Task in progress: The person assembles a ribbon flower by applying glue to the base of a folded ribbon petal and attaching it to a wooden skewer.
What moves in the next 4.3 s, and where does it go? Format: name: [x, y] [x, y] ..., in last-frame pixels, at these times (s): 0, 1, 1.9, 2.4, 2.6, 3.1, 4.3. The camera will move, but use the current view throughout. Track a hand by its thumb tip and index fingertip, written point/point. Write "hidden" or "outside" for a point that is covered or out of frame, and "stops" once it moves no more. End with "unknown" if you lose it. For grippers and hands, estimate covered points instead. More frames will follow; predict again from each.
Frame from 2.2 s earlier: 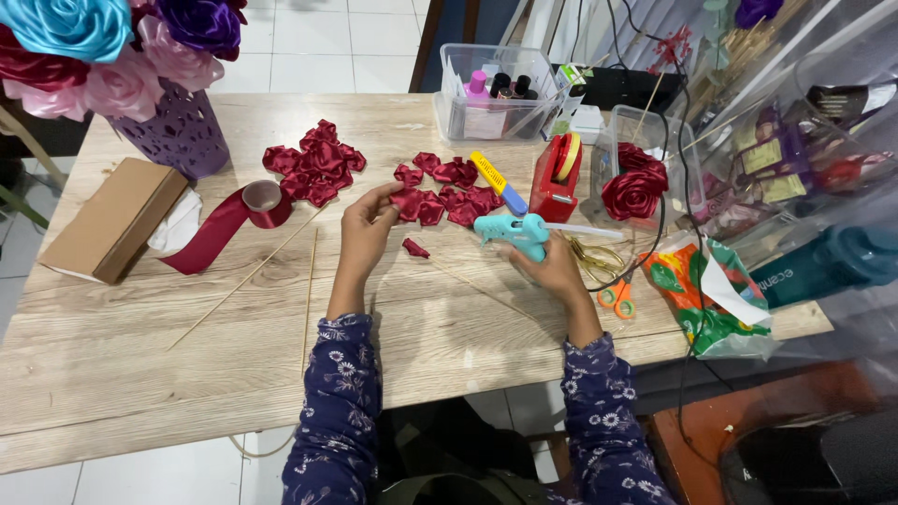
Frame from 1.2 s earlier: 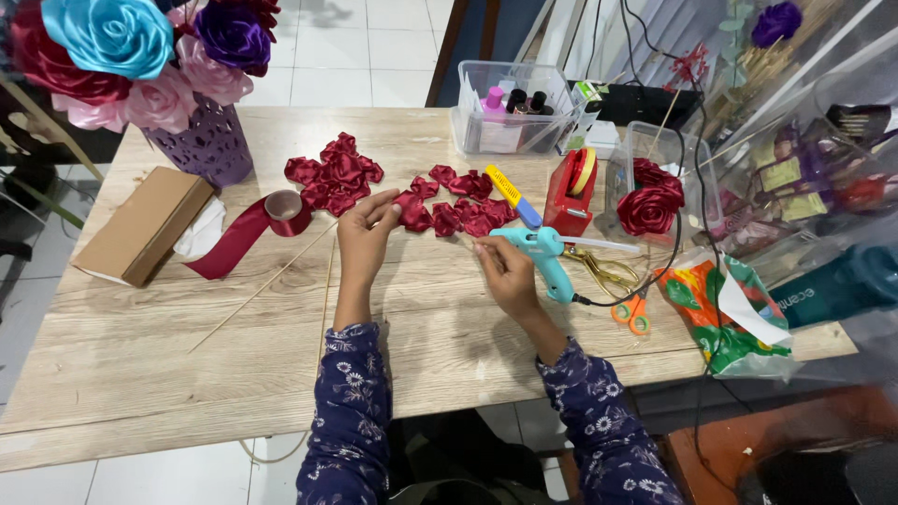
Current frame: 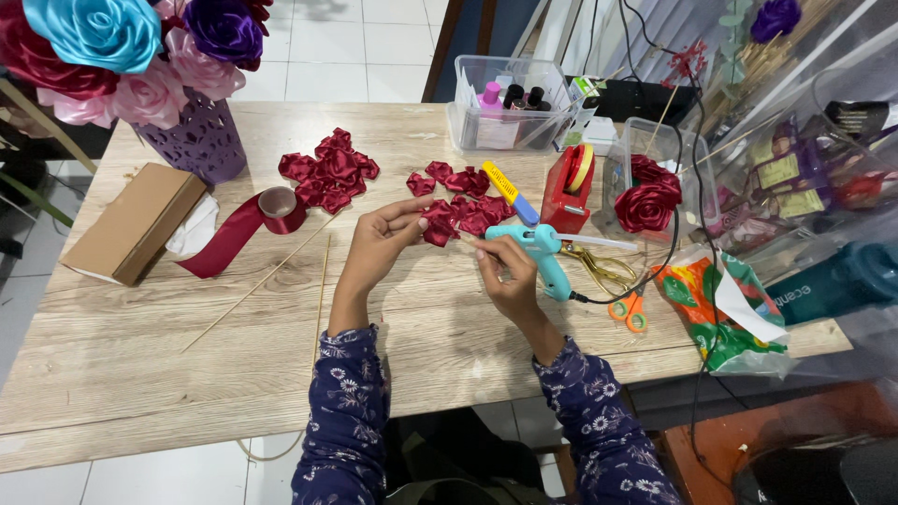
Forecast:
left hand: [428, 222]/[430, 198] [428, 234]/[437, 197] [428, 238]/[436, 194] [440, 236]/[435, 192] [445, 231]/[439, 196] [452, 233]/[449, 202] [442, 233]/[437, 208]

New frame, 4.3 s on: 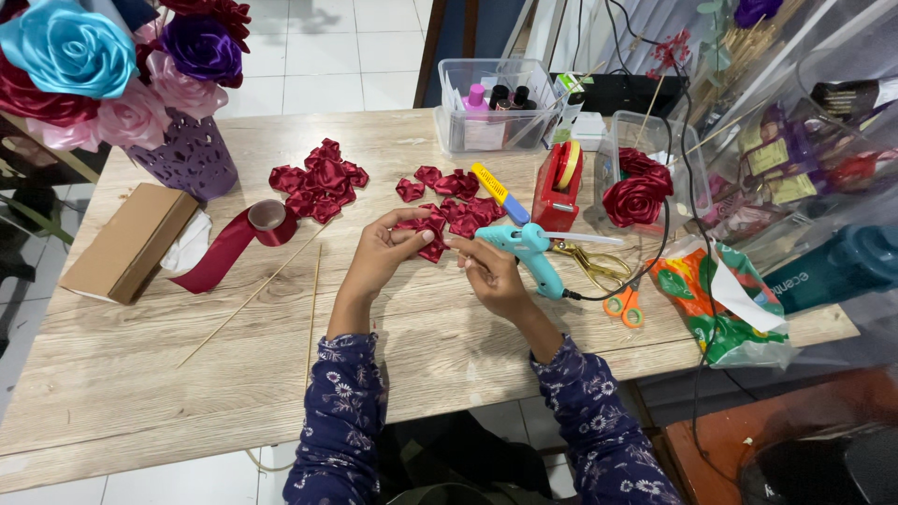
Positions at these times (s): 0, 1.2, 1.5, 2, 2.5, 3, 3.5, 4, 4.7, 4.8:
wooden skewer with red ribbon rosebud: [432, 238] [429, 240] [435, 240] [435, 241] [436, 240] [438, 240] [435, 234] [449, 221] stops
folded red ribbon petal: [427, 230] [425, 231] [431, 233] [431, 234] [432, 234] [435, 234] [432, 230] [446, 219] stops
left hand: [428, 238]/[424, 214] [430, 240]/[422, 215] [440, 246]/[433, 219] [441, 247]/[434, 220] [434, 238]/[427, 220] [441, 236]/[432, 218] [435, 232]/[428, 217] [439, 242]/[443, 220] [449, 235]/[448, 217] [446, 233]/[446, 216]
right hand: [468, 261]/[447, 247] [464, 263]/[439, 247] [447, 252]/[449, 248] [447, 250]/[451, 246] [433, 268]/[455, 243] [440, 261]/[451, 244] [449, 259]/[444, 244] [471, 245]/[459, 229] [459, 227]/[459, 220] [456, 226]/[456, 219]

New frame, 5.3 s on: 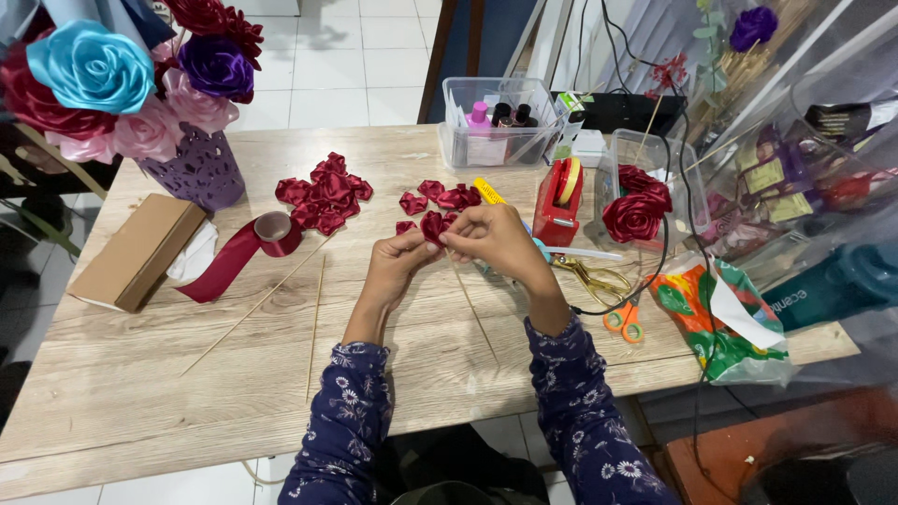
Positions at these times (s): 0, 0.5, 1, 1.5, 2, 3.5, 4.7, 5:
turquoise hot glue gun: [542, 252] [542, 252] [542, 252] [542, 252] [542, 252] [542, 252] [520, 256] [508, 261]
wooden skewer with red ribbon rosebud: [435, 227] [432, 227] [424, 223] [406, 208] [411, 203] [432, 273] stops
folded red ribbon petal: [406, 227] [406, 227] hidden hidden hidden [406, 235] [445, 238] [449, 240]
left hand: [440, 245]/[438, 232] [434, 247]/[429, 236] [430, 236]/[422, 216] [412, 224]/[388, 201] [410, 221]/[389, 197] [402, 254]/[405, 240] [443, 245]/[443, 228] [445, 247]/[445, 230]
right hand: [444, 241]/[446, 237] [443, 237]/[442, 238] [459, 232]/[447, 225] [430, 268]/[423, 278] [444, 257]/[432, 272] [465, 295]/[467, 301] [494, 276]/[511, 267] [487, 283]/[506, 286]

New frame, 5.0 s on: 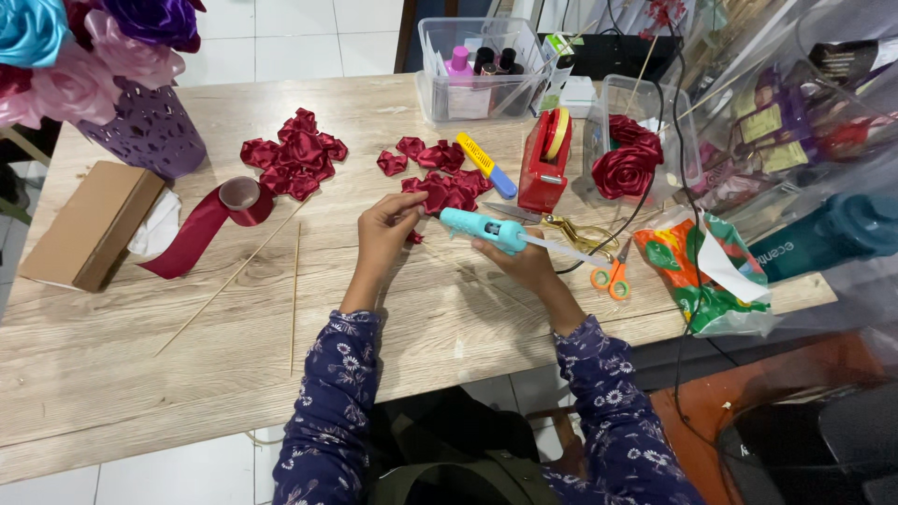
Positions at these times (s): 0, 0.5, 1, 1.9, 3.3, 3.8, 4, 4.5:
turquoise hot glue gun: [490, 229] [494, 225] [495, 229] [505, 221] [507, 226] [507, 234] [514, 239] [514, 239]
wooden skewer with red ribbon rosebud: [415, 237] [415, 237] [415, 237] [415, 237] [415, 237] [415, 237] [415, 237] [407, 218]
folded red ribbon petal: [428, 203] [431, 205] [436, 206] [437, 204] [436, 204] [392, 189] [368, 183] [353, 180]
left hand: [424, 212]/[424, 193] [425, 214]/[426, 196] [428, 215]/[430, 196] [426, 216]/[429, 200] [422, 216]/[423, 197] [386, 204]/[367, 167] [365, 200]/[342, 171] [353, 194]/[333, 171]
right hand: [470, 248]/[490, 250] [480, 243]/[479, 242] [467, 245]/[493, 250] [500, 236]/[486, 225] [483, 241]/[498, 238] [482, 259]/[512, 243] [527, 293]/[534, 293] [440, 249]/[444, 247]

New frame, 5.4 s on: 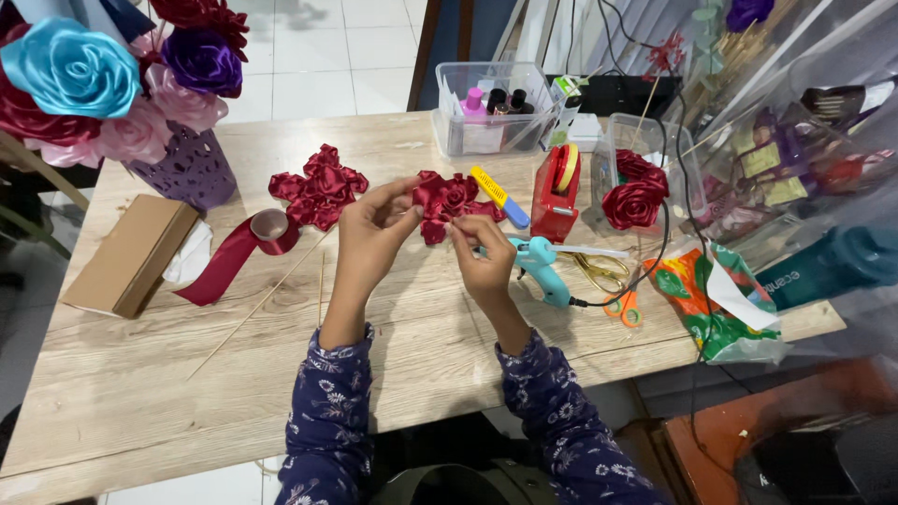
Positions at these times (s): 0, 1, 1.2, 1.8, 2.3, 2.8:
wooden skewer with red ribbon rosebud: [436, 208] [429, 209] [426, 209] [425, 209] [419, 211] [421, 215]
folded red ribbon petal: [427, 194] [421, 202] [418, 203] [415, 205] [409, 207] [412, 214]
left hand: [424, 214]/[417, 179] [420, 220]/[419, 184] [418, 220]/[419, 182] [414, 227]/[415, 171] [421, 222]/[418, 180] [420, 222]/[422, 198]
right hand: [445, 227]/[450, 225] [444, 228]/[443, 225] [439, 230]/[440, 228] [443, 230]/[441, 231] [437, 236]/[436, 236] [438, 237]/[434, 237]

